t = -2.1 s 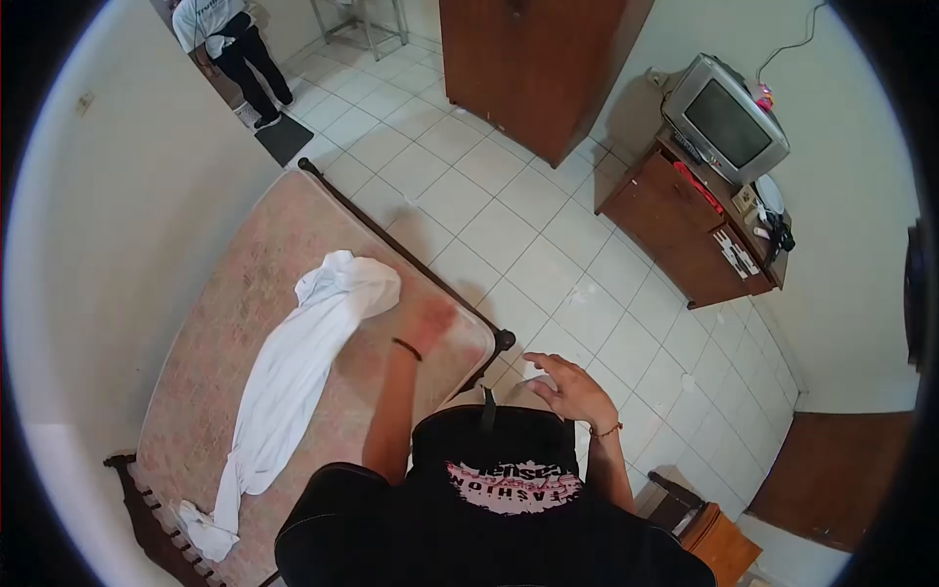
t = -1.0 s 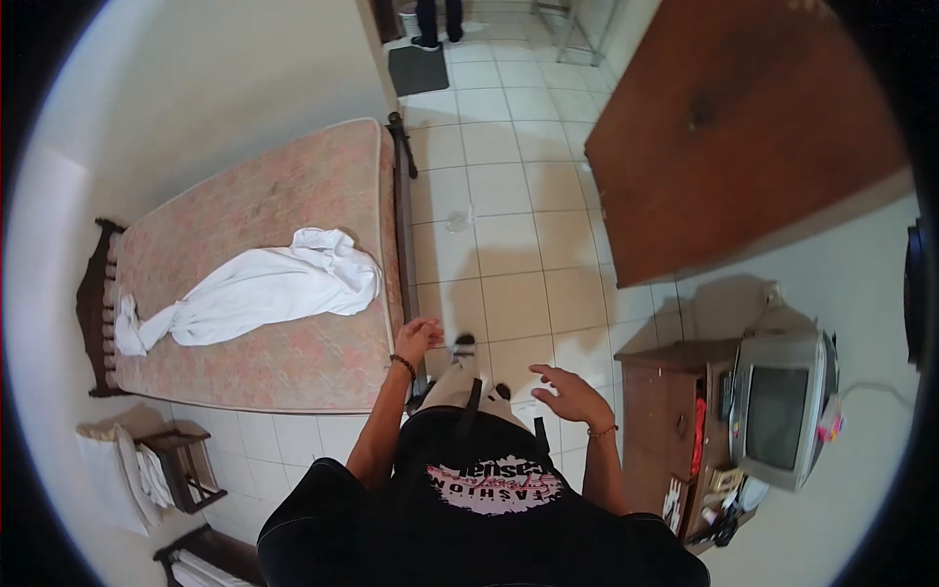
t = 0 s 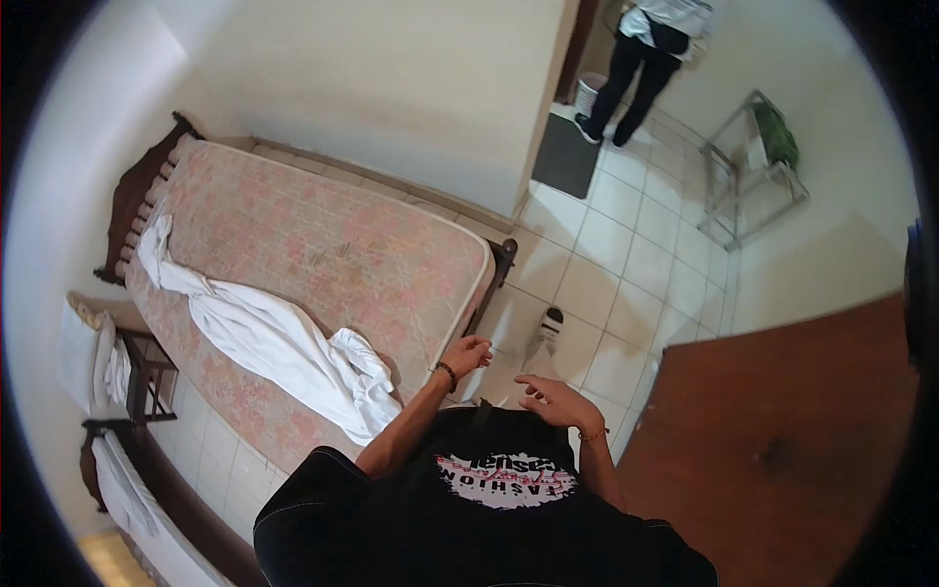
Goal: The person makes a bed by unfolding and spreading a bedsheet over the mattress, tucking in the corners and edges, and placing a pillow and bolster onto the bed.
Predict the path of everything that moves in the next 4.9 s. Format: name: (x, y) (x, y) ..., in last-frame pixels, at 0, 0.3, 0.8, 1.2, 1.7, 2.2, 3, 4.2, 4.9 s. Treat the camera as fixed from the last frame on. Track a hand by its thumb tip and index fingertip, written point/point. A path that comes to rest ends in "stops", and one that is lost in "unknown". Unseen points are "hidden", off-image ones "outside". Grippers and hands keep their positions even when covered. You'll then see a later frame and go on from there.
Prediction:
left hand: (485, 342)/(489, 344) (524, 263)/(523, 263) (528, 197)/(531, 201) (509, 177)/(511, 180) (438, 137)/(441, 140) (401, 113)/(404, 116) (345, 78)/(348, 76) (225, 126)/(229, 128) (194, 146)/(196, 149)
right hand: (526, 401)/(523, 380) (576, 281)/(562, 267) (598, 191)/(584, 185) (575, 168)/(559, 167) (464, 106)/(449, 110) (410, 85)/(398, 89) (336, 58)/(331, 61) (212, 100)/(210, 107) (185, 131)/(184, 141)

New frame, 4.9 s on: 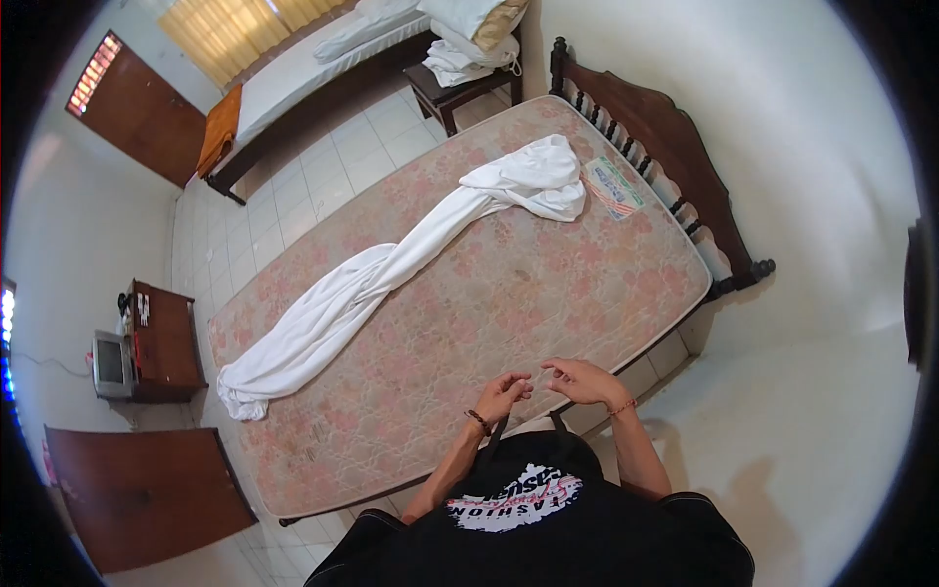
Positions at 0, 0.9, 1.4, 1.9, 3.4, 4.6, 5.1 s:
white bedsheet: (384, 267) (384, 267) (384, 267) (384, 267) (446, 221) (517, 277) (547, 293)
left hand: (522, 381)/(529, 377) (538, 379)/(545, 377) (598, 314)/(601, 312) (591, 338)/(589, 336) (576, 330)/(574, 329) (516, 369)/(513, 364) (686, 366)/(681, 346)
right hand: (550, 386)/(546, 365) (578, 401)/(578, 381) (636, 311)/(626, 301) (603, 243)/(596, 239) (593, 254)/(592, 261) (630, 192)/(632, 196) (639, 169)/(633, 169)

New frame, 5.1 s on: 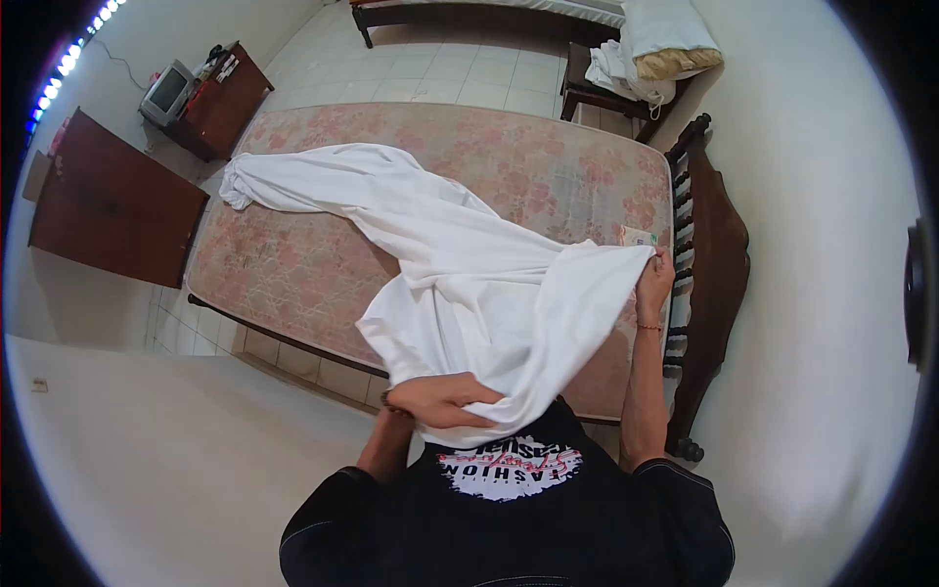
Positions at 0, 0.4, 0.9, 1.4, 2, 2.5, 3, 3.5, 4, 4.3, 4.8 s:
white bedsheet: (455, 264) (480, 250) (465, 264) (446, 234) (470, 272) (479, 301) (493, 286) (546, 199) (527, 203) (527, 209) (517, 206)
left hand: (491, 430)/(508, 411) (429, 338)/(428, 316) (416, 266)/(413, 268) (556, 336)/(578, 301) (398, 316)/(394, 300) (307, 325)/(309, 328) (303, 218)/(301, 225) (423, 69)/(406, 47) (458, 288)/(455, 275) (488, 341)/(490, 334) (568, 297)/(582, 298)
right hand: (652, 252)/(648, 248) (731, 265)/(729, 262) (734, 311)/(735, 308) (571, 320)/(582, 270) (800, 393)/(799, 381) (791, 414)/(790, 401) (725, 325)/(713, 328) (706, 215)/(720, 200) (653, 349)/(666, 353) (627, 326)/(627, 327) (611, 323)/(606, 310)

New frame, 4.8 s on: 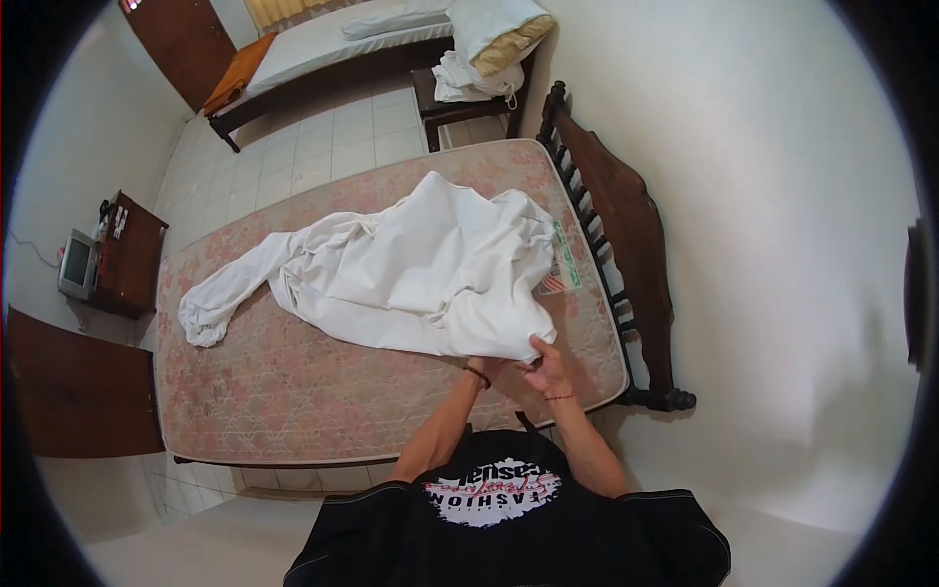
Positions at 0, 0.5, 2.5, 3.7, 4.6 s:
white bedsheet: (403, 271) (410, 281) (459, 236) (451, 268) (481, 271)
left hand: (488, 331)/(502, 324) (441, 325)/(446, 317) (255, 215)/(273, 197) (453, 373)/(437, 355) (566, 382)/(562, 377)
right hand: (534, 341)/(525, 329) (550, 347)/(535, 340) (692, 186)/(688, 171) (574, 341)/(574, 314) (608, 301)/(602, 287)

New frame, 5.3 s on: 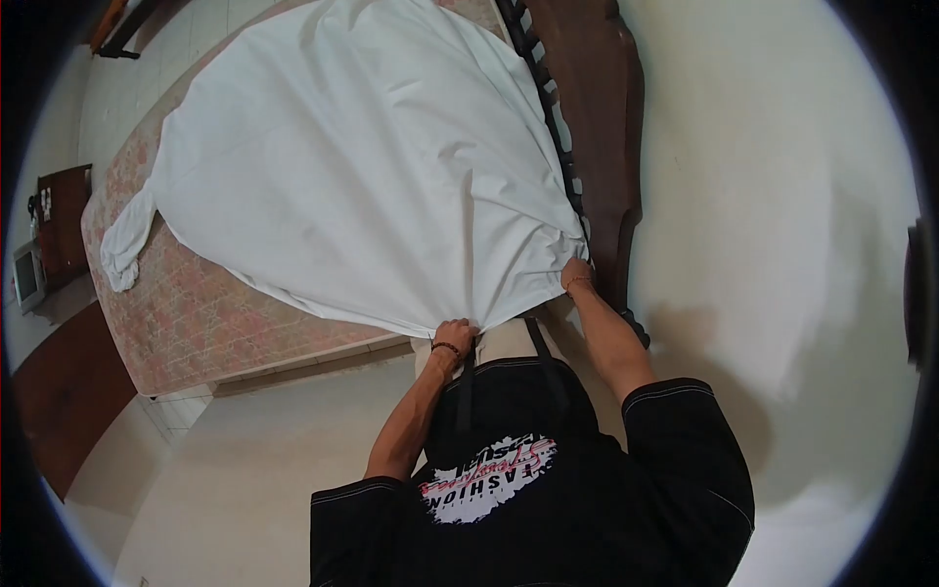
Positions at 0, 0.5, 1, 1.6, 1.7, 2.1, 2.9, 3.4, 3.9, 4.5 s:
white bedsheet: (367, 169) (372, 179) (372, 191) (374, 182) (376, 180) (382, 172) (376, 165) (367, 171) (370, 166) (376, 165)
left hand: (468, 335)/(473, 331) (466, 337)/(466, 319) (456, 326)/(450, 318) (437, 339)/(438, 334) (434, 341)/(435, 336) (482, 301)/(484, 286) (451, 313)/(459, 323) (419, 315)/(426, 316) (418, 315)/(426, 318) (424, 318)/(436, 328)
right hand: (570, 265)/(571, 270) (565, 281)/(569, 276) (549, 280)/(544, 282) (560, 277)/(551, 272) (560, 274)/(550, 267) (565, 264)/(551, 259) (562, 234)/(567, 241) (559, 237)/(564, 243) (561, 218)/(562, 226) (561, 207)/(561, 215)

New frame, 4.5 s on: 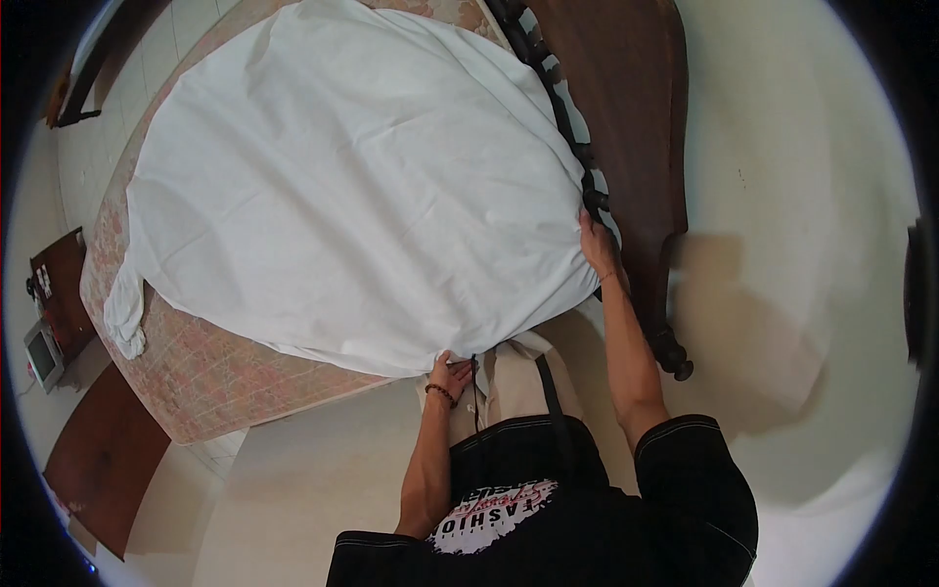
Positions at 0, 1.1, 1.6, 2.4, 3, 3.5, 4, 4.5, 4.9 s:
white bedsheet: (359, 191) (342, 207) (295, 224) (283, 232) (240, 255) (261, 238) stops
left hand: (445, 350)/(460, 356) (369, 360)/(360, 359) (221, 418)/(225, 400) (187, 418)/(191, 404) (230, 418)/(231, 407) (228, 448)/(230, 442) (195, 454)/(198, 450) (180, 458)/(182, 454) (171, 459)/(173, 455)
right hand: (584, 210)/(585, 216) (521, 299)/(539, 269) (473, 321)/(460, 293) (451, 342)/(462, 305) (216, 401)/(217, 389) (254, 405)/(253, 386) (213, 439)/(215, 423) (202, 439)/(205, 429) (188, 456)/(191, 447)

